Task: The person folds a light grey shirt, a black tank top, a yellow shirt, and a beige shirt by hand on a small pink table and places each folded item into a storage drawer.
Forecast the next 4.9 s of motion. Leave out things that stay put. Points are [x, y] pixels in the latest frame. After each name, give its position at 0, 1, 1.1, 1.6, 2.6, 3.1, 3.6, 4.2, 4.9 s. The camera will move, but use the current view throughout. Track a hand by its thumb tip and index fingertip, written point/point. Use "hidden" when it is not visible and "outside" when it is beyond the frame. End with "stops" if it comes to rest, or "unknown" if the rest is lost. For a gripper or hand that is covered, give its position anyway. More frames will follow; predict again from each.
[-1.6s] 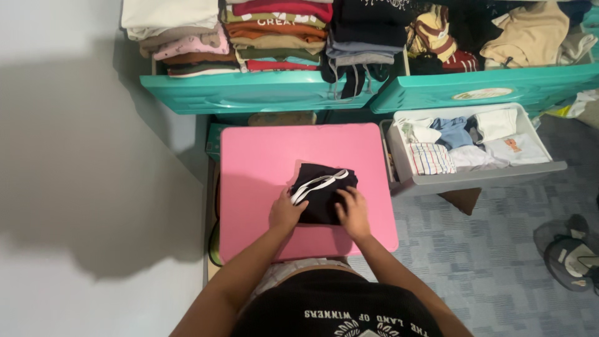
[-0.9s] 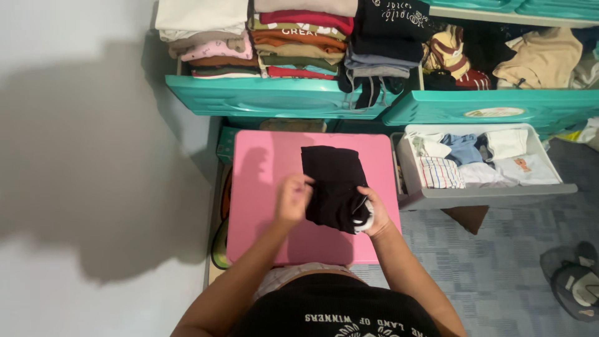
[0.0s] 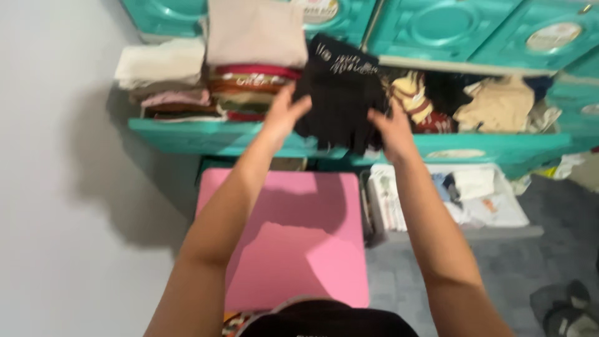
black shorts with white trim: [340, 110] [339, 62] stops
black tank top: [398, 125] [398, 125] [398, 125] [393, 122] [338, 162] [244, 222] [253, 221] [263, 221] [274, 231]
left hand: [309, 101]/[304, 85] [391, 125]/[392, 116] [402, 146]/[396, 134] [401, 151]/[394, 134] [309, 161]/[299, 162] [206, 182]/[197, 197] [241, 266]/[235, 263] [228, 244]/[220, 233] [240, 226]/[233, 218]
right hand: [370, 114]/[376, 96] [401, 111]/[400, 109] [403, 124]/[403, 120] [388, 127]/[396, 120] [442, 156]/[434, 163] [384, 163]/[387, 148] [372, 229]/[369, 235] [317, 233]/[326, 219] [329, 248]/[334, 253]

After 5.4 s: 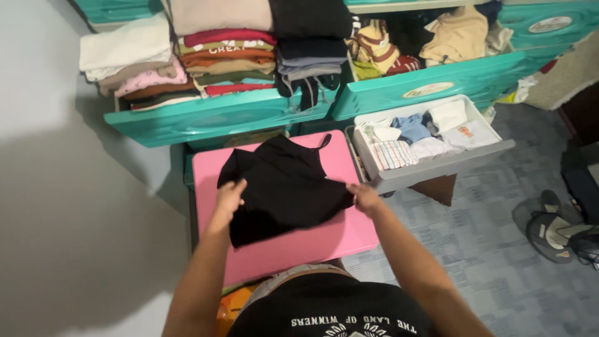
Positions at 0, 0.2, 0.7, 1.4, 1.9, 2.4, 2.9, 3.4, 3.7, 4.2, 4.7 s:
black tank top: [281, 190] [286, 159] [279, 146] [283, 198] [287, 201] [287, 203] [293, 201] [291, 198] [292, 197] [290, 201] [285, 200]
left hand: [247, 177]/[246, 184] [227, 118]/[228, 126] [208, 171]/[203, 175] [235, 256]/[230, 251] [247, 279]/[243, 267] [241, 280]/[236, 268] [255, 274]/[251, 261] [263, 269]/[261, 262] [257, 267]/[256, 261] [245, 274]/[243, 265] [228, 246]/[225, 242]
right hand: [348, 183]/[347, 191] [365, 124]/[360, 133] [355, 144]/[352, 149] [344, 231]/[344, 229] [346, 245]/[342, 230] [347, 243]/[341, 232] [358, 240]/[348, 229] [359, 238]/[348, 228] [358, 235]/[351, 227] [357, 241]/[355, 235] [344, 223]/[347, 222]

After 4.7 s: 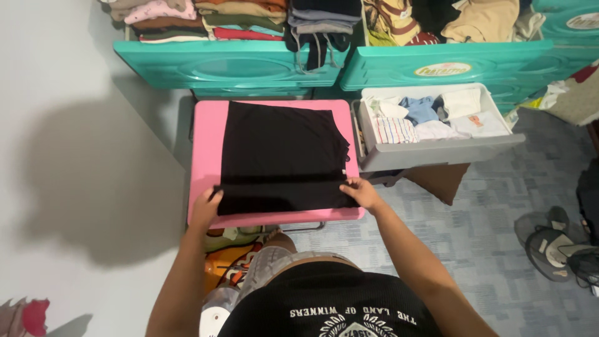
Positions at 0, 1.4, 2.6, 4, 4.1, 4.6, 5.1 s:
black tank top: [284, 159] [282, 161] [279, 163] [274, 179] [273, 179] [278, 180] [278, 185]
left hand: [221, 195]/[220, 192] [248, 208]/[233, 188] [227, 121]/[228, 105] [213, 184]/[213, 175] [217, 179]/[207, 176] [233, 174]/[222, 167] [230, 182]/[223, 179]
right hand: [339, 190]/[342, 190] [328, 215]/[334, 191] [319, 121]/[325, 104] [324, 179]/[322, 172] [323, 184]/[321, 178] [321, 203]/[319, 193] [345, 216]/[341, 203]

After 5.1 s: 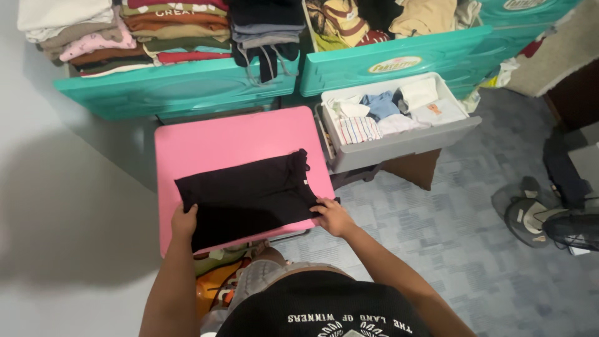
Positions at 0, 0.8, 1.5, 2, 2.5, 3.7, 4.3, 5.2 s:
black tank top: [247, 199] [250, 205] [257, 204] [260, 198] [258, 193] [275, 190] [282, 192] [282, 189]
left hand: [198, 202]/[191, 200] [202, 200]/[193, 192] [250, 213]/[234, 199] [259, 233]/[255, 211] [232, 214]/[229, 208] [278, 206]/[260, 180] [289, 224]/[288, 200] [279, 197]/[277, 197]
right hand: [317, 222]/[313, 209] [316, 221]/[309, 213] [300, 225]/[292, 218] [251, 214]/[242, 204] [257, 190]/[255, 176] [267, 181]/[269, 174] [298, 200]/[302, 182] [299, 204]/[297, 181]

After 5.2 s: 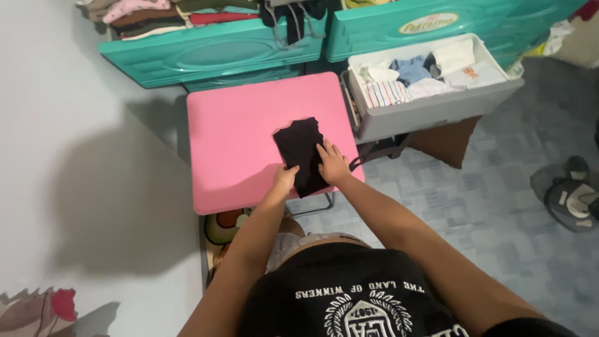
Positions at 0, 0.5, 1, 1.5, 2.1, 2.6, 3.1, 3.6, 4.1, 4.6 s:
black tank top: [302, 155] [301, 155] [301, 157] [296, 144] outside outside stops
left hand: [300, 164]/[297, 164] [301, 168]/[286, 161] [297, 184]/[294, 186] [277, 143]/[267, 136] outside outside outside [364, 1]/outside [359, 4]/outside outside
right hand: [319, 169]/[317, 147] [319, 175]/[323, 154] [329, 152]/[334, 136] [314, 136]/[314, 134] outside outside outside [357, 8]/outside outside outside

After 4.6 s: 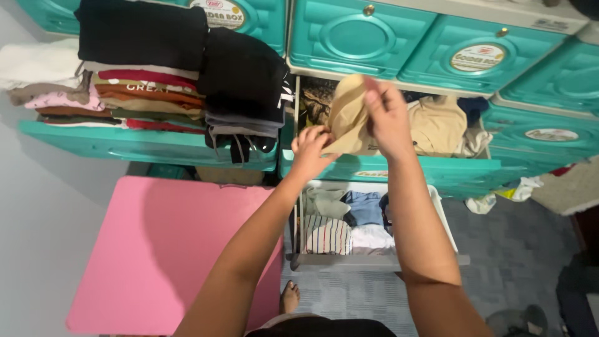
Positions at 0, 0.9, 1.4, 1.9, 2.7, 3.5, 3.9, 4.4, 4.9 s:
yellow shirt with brown trim: [352, 117] [149, 238] [158, 238] [174, 263] [199, 270] [182, 279] [192, 273] [191, 210] [192, 236]
left hand: [337, 155]/[328, 138] [156, 177]/[166, 177] [129, 189]/[126, 175] [102, 251]/[99, 237] [180, 305]/[180, 280] [133, 325]/[111, 326] [132, 317]/[136, 308] [86, 193]/[90, 184] [125, 260]/[120, 249]
right hand: [369, 95]/[367, 96] [190, 229]/[214, 205] [187, 237]/[191, 239] [237, 254]/[244, 248] [239, 294]/[242, 278] outside/[243, 317] [256, 332]/[259, 321] [287, 202]/[290, 195] [270, 272]/[267, 258]

